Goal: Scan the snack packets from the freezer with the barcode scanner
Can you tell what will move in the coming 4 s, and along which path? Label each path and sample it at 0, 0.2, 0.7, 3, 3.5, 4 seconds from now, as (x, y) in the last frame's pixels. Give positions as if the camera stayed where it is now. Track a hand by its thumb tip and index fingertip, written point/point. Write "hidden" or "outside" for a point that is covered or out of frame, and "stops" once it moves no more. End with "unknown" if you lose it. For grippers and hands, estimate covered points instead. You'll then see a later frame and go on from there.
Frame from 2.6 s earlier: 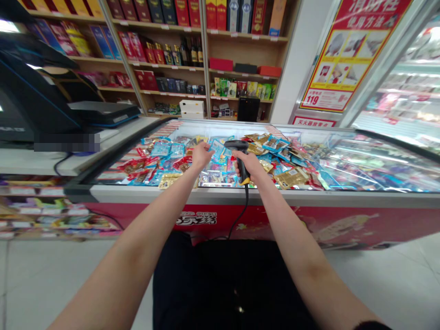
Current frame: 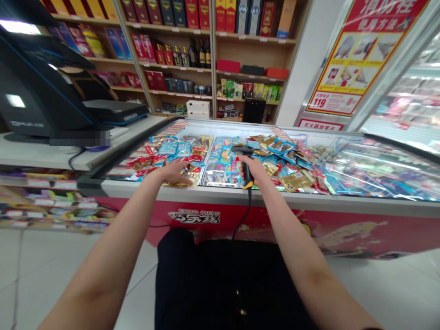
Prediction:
black and yellow barcode scanner: (245, 164) (244, 164) (244, 165) (264, 159) (282, 158) (266, 159)
gold snack packet: (183, 180) (191, 172) (194, 161) (229, 145) (261, 144) (251, 149)
left hand: (190, 183)/(191, 164) (195, 177)/(194, 161) (199, 165)/(187, 156) (230, 146)/(224, 144) (252, 142)/(251, 146) (232, 149)/(233, 145)
right hand: (238, 157)/(241, 163) (237, 157)/(240, 163) (235, 158)/(239, 164) (257, 152)/(261, 158) (275, 150)/(279, 156) (259, 152)/(263, 158)

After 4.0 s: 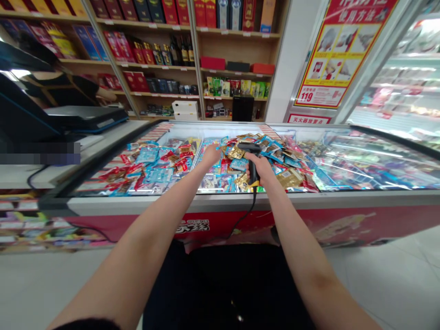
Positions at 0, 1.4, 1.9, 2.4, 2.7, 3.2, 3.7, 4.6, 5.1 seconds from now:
black and yellow barcode scanner: (252, 161) (227, 175) (230, 175) (232, 175) (242, 172) (271, 160) (256, 164) (227, 174) (230, 175)
red snack packet: hidden (203, 153) (208, 152) (208, 152) (216, 150) (246, 144) hidden hidden hidden
red snack packet: hidden hidden hidden hidden hidden hidden hidden (190, 157) (200, 152)
left hand: (218, 152)/(219, 147) (201, 156)/(198, 155) (205, 157)/(204, 155) (206, 157)/(203, 156) (214, 153)/(211, 150) (248, 151)/(250, 147) (227, 151)/(227, 147) (198, 157)/(192, 153) (194, 151)/(196, 154)
right hand: (244, 154)/(248, 160) (218, 167)/(222, 175) (220, 170)/(226, 178) (223, 169)/(227, 178) (234, 164)/(239, 171) (264, 151)/(269, 159) (248, 155)/(253, 162) (219, 167)/(222, 172) (222, 166)/(226, 171)

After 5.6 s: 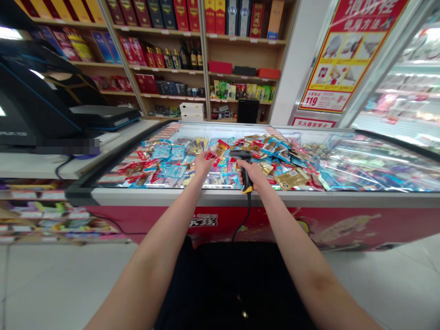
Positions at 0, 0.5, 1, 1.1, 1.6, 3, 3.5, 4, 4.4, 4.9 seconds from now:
black and yellow barcode scanner: (244, 169) (244, 168) (242, 167) (241, 166) (240, 166) (262, 161) (279, 160) (272, 163) (267, 164) (253, 165)
red snack packet: (217, 152) (220, 163) (215, 154) (214, 153) (215, 152) (229, 147) (256, 147) (253, 148) hidden hidden
left hand: (213, 159)/(213, 153) (212, 168)/(214, 163) (212, 161)/(211, 159) (212, 160)/(211, 158) (212, 159)/(211, 157) (226, 152)/(227, 146) (255, 151)/(256, 149) (250, 153)/(249, 151) (226, 154)/(228, 151) (203, 158)/(207, 151)
right hand: (237, 161)/(240, 168) (236, 161)/(240, 168) (235, 160)/(238, 167) (235, 158)/(238, 166) (233, 157)/(236, 164) (255, 152)/(258, 158) (273, 152)/(275, 159) (267, 154)/(269, 160) (261, 155)/(263, 161) (246, 157)/(249, 163)

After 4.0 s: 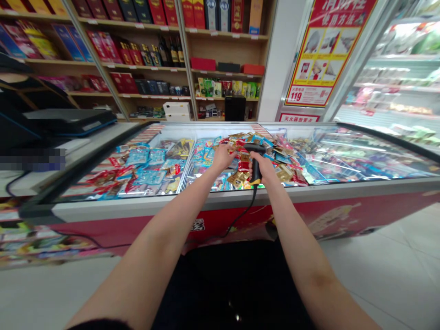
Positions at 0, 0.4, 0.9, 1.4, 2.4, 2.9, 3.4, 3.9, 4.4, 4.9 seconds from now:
black and yellow barcode scanner: (255, 162) (250, 164) (236, 166) (218, 171) (224, 167) (227, 166) (226, 166) (230, 166) (227, 168) (217, 171)
blue snack packet: hidden hidden (150, 177) (147, 183) (204, 159) (205, 155) (205, 154) (212, 157) hidden hidden
left hand: (235, 153)/(234, 150) (210, 156)/(211, 152) (185, 161)/(189, 153) (152, 182)/(163, 172) (205, 165)/(198, 165) (207, 161)/(201, 163) (207, 162)/(200, 164) (207, 164)/(208, 160) (172, 171)/(172, 165) (173, 171)/(168, 167)
right hand: (250, 153)/(252, 159) (244, 155)/(246, 160) (228, 158)/(232, 164) (210, 163)/(213, 170) (216, 159)/(219, 166) (218, 157)/(221, 166) (219, 158)/(222, 167) (221, 157)/(224, 165) (219, 160)/(221, 167) (208, 163)/(210, 170)

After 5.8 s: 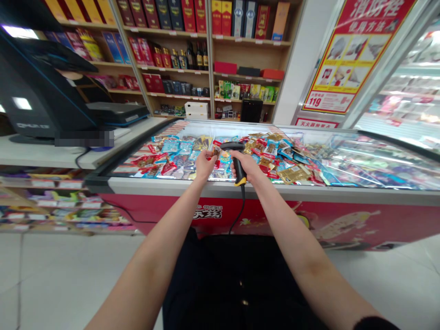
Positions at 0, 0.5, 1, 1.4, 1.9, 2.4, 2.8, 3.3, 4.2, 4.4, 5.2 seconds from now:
black and yellow barcode scanner: (236, 160) (237, 161) (239, 160) (240, 160) (256, 158) (263, 160) (251, 162) (236, 164) (241, 165) (244, 165) (254, 164)
red snack packet: (213, 150) (214, 151) (213, 149) (214, 147) (230, 150) (247, 166) hidden hidden hidden hidden hidden
blue snack packet: hidden hidden hidden hidden hidden hidden hidden (189, 148) (216, 148) (220, 147) (227, 146)
left hand: (215, 157)/(213, 155) (214, 157)/(212, 156) (213, 155)/(210, 153) (214, 154)/(210, 152) (232, 157)/(225, 146) (242, 166)/(242, 159) (204, 156)/(207, 150) (199, 158)/(199, 149) (221, 151)/(211, 152) (225, 150)/(215, 151) (231, 149)/(223, 148)
right hand: (227, 151)/(232, 158) (230, 152)/(232, 159) (231, 151)/(234, 158) (232, 150)/(235, 157) (249, 148)/(251, 155) (257, 150)/(259, 156) (245, 153)/(247, 159) (228, 156)/(231, 162) (232, 158)/(236, 166) (236, 158)/(240, 166) (246, 157)/(251, 164)

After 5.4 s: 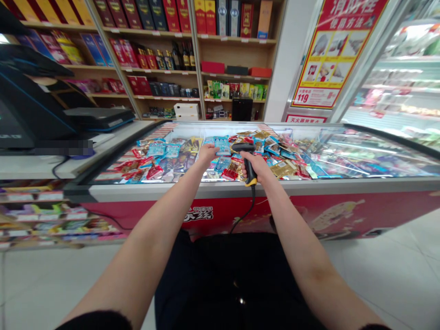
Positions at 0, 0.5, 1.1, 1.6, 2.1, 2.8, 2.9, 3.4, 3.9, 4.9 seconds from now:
black and yellow barcode scanner: (247, 161) (251, 162) (235, 163) (220, 165) (216, 163) (224, 168) (225, 169) (221, 173) stops
blue snack packet: (221, 146) (236, 160) hidden hidden hidden hidden hidden hidden hidden hidden
bunch of blue and red snack packets: (156, 149) (156, 149) (156, 149) (152, 151) (162, 154) (181, 167) (183, 169) (179, 170) (179, 164) (179, 164)
blue snack packet: hidden hidden hidden hidden hidden (183, 172) (183, 174) (182, 177) (187, 177) (198, 165)
left hand: (220, 150)/(215, 148) (231, 159)/(231, 149) (203, 154)/(202, 148) (158, 146)/(147, 143) (170, 141)/(161, 142) (197, 152)/(195, 152) (197, 153)/(195, 154) (187, 148)/(187, 151) (192, 176)/(184, 169) (198, 172)/(191, 169)
right hand: (239, 153)/(243, 161) (244, 153)/(248, 161) (228, 156)/(231, 163) (212, 159)/(215, 164) (207, 157)/(212, 164) (215, 161)/(219, 168) (215, 162)/(219, 169) (213, 166)/(217, 172) stops

